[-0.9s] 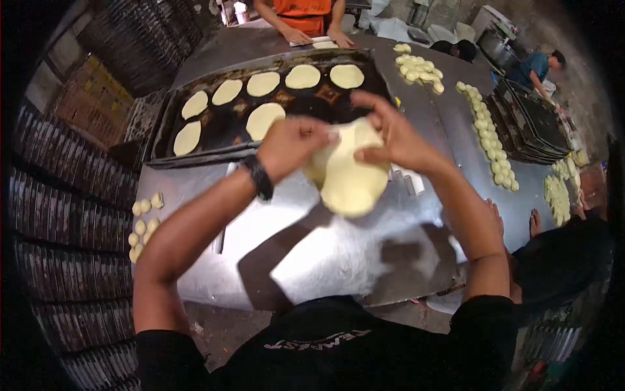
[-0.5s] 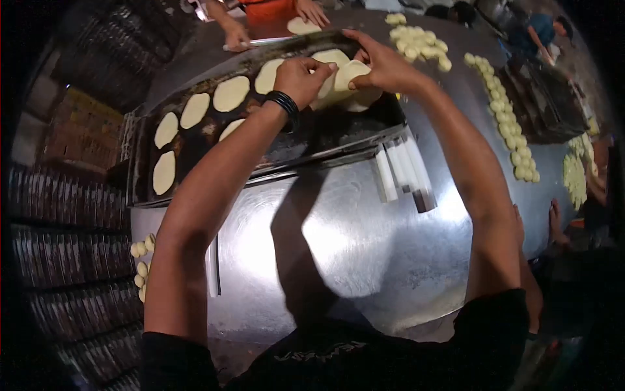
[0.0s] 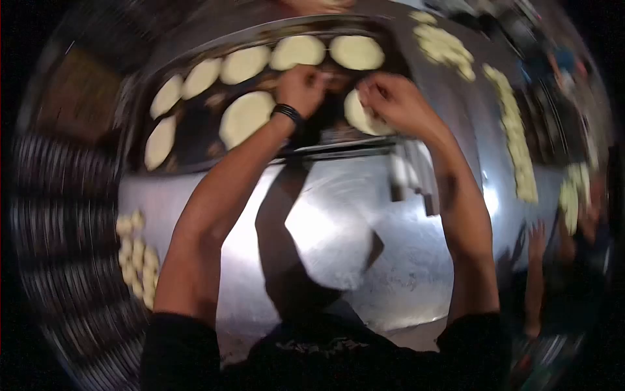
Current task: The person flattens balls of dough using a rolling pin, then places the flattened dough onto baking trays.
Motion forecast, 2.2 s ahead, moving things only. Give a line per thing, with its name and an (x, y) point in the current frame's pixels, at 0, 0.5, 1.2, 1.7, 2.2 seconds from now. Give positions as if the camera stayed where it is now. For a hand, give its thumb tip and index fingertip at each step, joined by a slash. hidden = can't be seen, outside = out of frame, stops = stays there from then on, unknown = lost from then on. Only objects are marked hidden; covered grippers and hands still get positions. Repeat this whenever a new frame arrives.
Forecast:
piece of pale dough: hidden (149, 266) (271, 292) (277, 294) (277, 294)
white rolling pin: (203, 244) (203, 244) (203, 244) (235, 257) (286, 302)
left hand: (331, 79)/(319, 77) (164, 327)/(167, 326) (264, 290)/(255, 280) (221, 284)/(212, 269) (276, 326)/(258, 304)
right hand: (366, 104)/(367, 95) (145, 259)/(146, 244) (277, 274)/(279, 258) (302, 244)/(304, 225) (317, 296)/(309, 281)

